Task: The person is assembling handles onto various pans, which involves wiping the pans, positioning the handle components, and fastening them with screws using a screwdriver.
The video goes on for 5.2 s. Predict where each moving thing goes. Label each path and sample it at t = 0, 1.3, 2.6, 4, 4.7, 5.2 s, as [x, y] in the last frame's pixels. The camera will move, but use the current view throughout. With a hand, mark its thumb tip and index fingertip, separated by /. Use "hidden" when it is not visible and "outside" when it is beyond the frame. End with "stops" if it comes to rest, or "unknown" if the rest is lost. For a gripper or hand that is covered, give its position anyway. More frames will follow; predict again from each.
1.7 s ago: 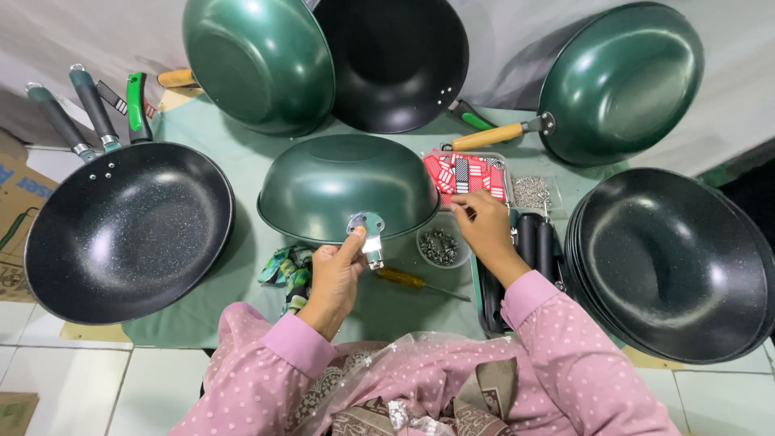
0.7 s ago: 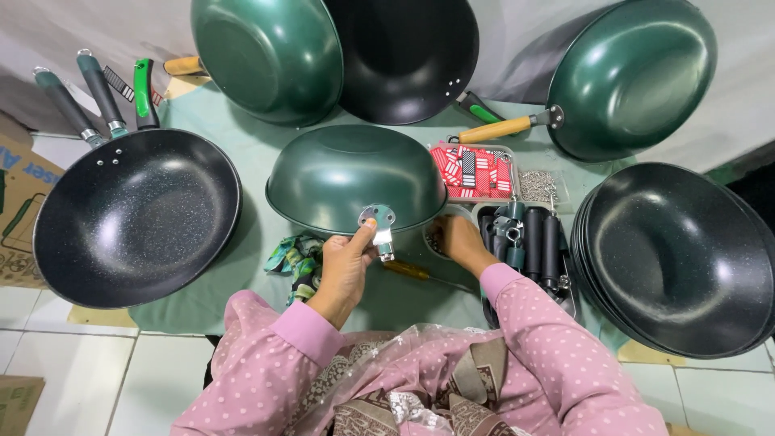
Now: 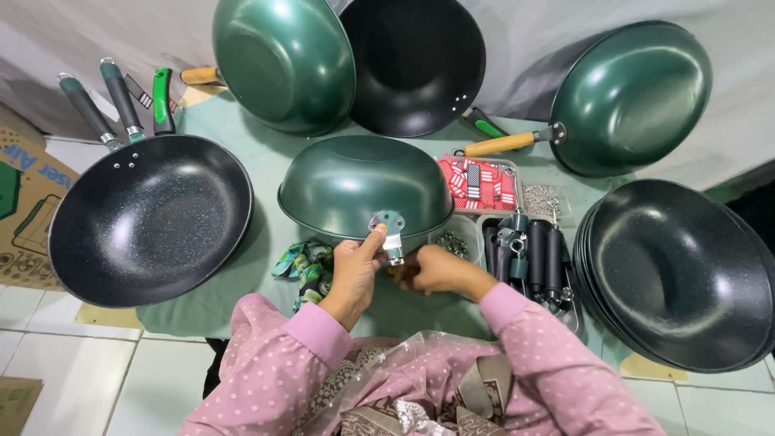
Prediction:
metal handle bracket: [390, 234] [380, 238] [379, 230] stops
left hand: [390, 225]/[387, 237] [379, 233]/[377, 237] [378, 222]/[377, 222] stops
right hand: [399, 288]/[405, 286] [384, 237]/[391, 210] [405, 255]/[406, 257] [440, 243]/[443, 243] [440, 247]/[445, 242] [449, 236]/[449, 235]

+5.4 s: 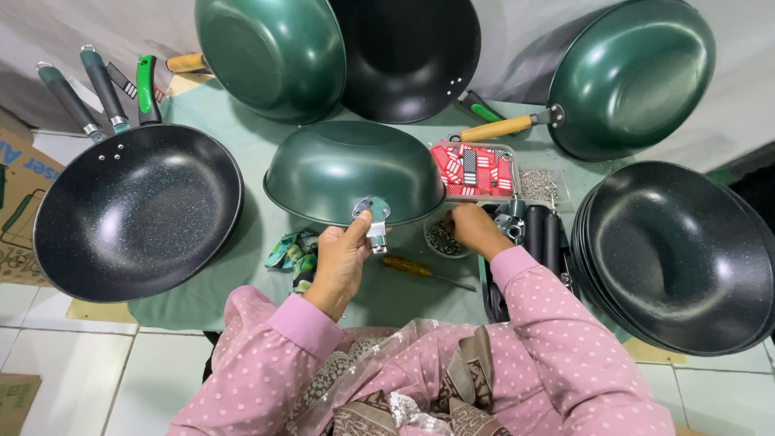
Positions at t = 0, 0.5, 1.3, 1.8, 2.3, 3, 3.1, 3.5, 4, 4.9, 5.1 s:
small silver nut: hidden hidden [411, 212] [385, 212] [386, 210] stops
right hand: [456, 228]/[457, 225] [447, 229]/[448, 232] [412, 216]/[410, 208] [390, 209]/[386, 208] [393, 210]/[388, 209] [387, 212]/[399, 209] [388, 217]/[399, 210] [411, 190]/[411, 190] [398, 207]/[392, 208] [415, 189]/[427, 198] [414, 191]/[424, 197]

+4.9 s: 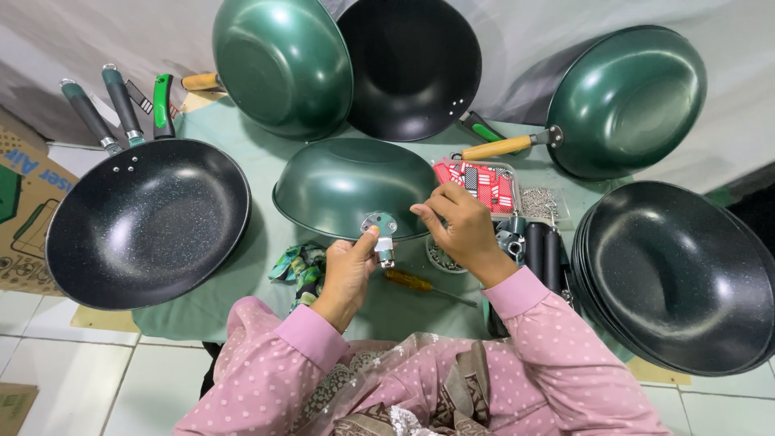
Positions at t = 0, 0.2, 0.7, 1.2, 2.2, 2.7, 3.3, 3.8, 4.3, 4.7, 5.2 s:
right hand: [415, 206]/[427, 215] [414, 208]/[423, 214] [403, 221]/[396, 225] [399, 224]/[405, 226] [396, 225]/[398, 227] [412, 210]/[423, 215] [392, 265]/[390, 250] [389, 260]/[393, 251] [402, 233]/[404, 226] [396, 227]/[392, 224] [394, 226]/[403, 226]

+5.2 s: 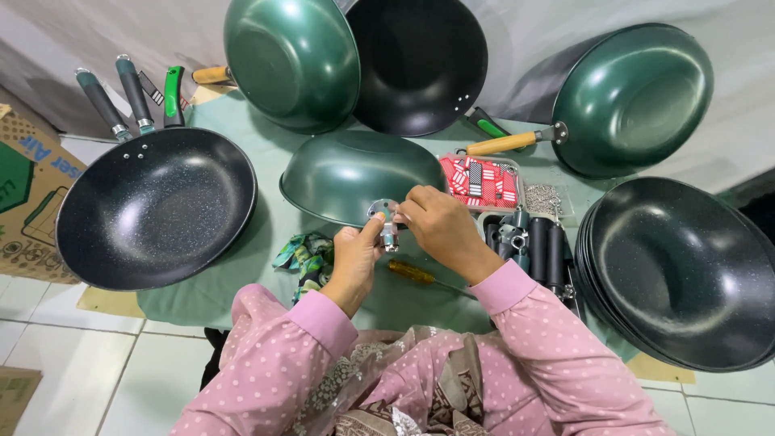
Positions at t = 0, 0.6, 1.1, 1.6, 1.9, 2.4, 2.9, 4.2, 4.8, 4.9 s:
right hand: [396, 212]/[405, 213] [425, 177]/[431, 184] [402, 207]/[401, 204] [402, 207]/[404, 210] [397, 208]/[411, 210] [433, 177]/[424, 173] [404, 209]/[401, 209] [404, 208]/[402, 203] [401, 212]/[405, 211] [400, 212]/[406, 211]

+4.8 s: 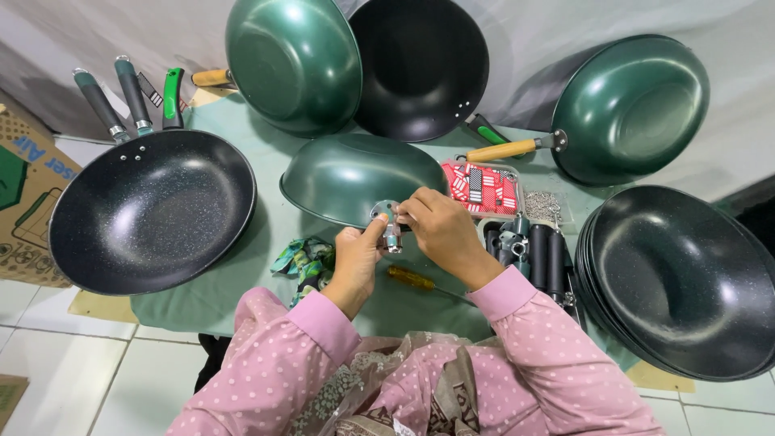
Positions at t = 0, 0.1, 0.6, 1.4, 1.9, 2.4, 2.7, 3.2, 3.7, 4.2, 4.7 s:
left hand: [391, 215]/[390, 217] [390, 217]/[389, 219] [387, 221]/[386, 221] [389, 216]/[388, 218] [390, 217]/[388, 221] [388, 218]/[386, 222] [386, 219]/[384, 221] [390, 214]/[383, 220] [386, 215]/[380, 221] stops
right hand: [400, 215]/[404, 214] [399, 215]/[405, 215] [400, 214]/[407, 218] [403, 214]/[403, 210] [402, 214]/[406, 214] [400, 217]/[406, 216] [402, 216]/[406, 217] [463, 168]/[465, 169] [462, 232]/[458, 229] [449, 235]/[453, 241] [453, 235]/[455, 240]

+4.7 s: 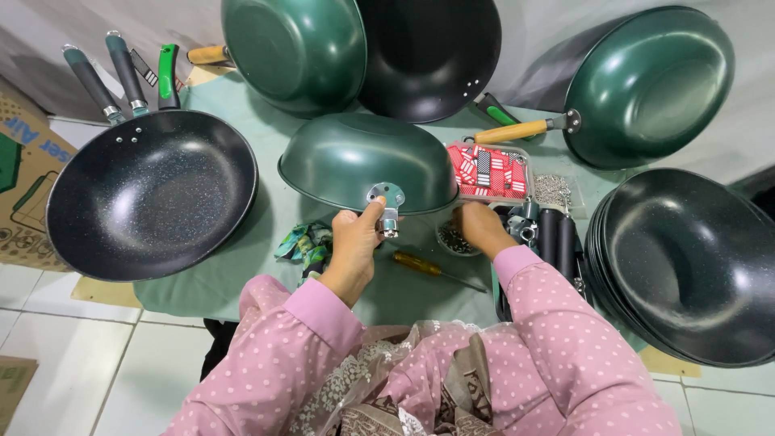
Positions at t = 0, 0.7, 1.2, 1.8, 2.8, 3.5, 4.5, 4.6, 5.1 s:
right hand: [460, 218]/[461, 223] [459, 225]/[462, 223] [456, 230]/[454, 229] [456, 231]/[453, 231] [459, 233]/[460, 231] [429, 269]/[428, 268] [361, 236]/[353, 235] [376, 251]/[366, 247] [370, 217]/[356, 204]

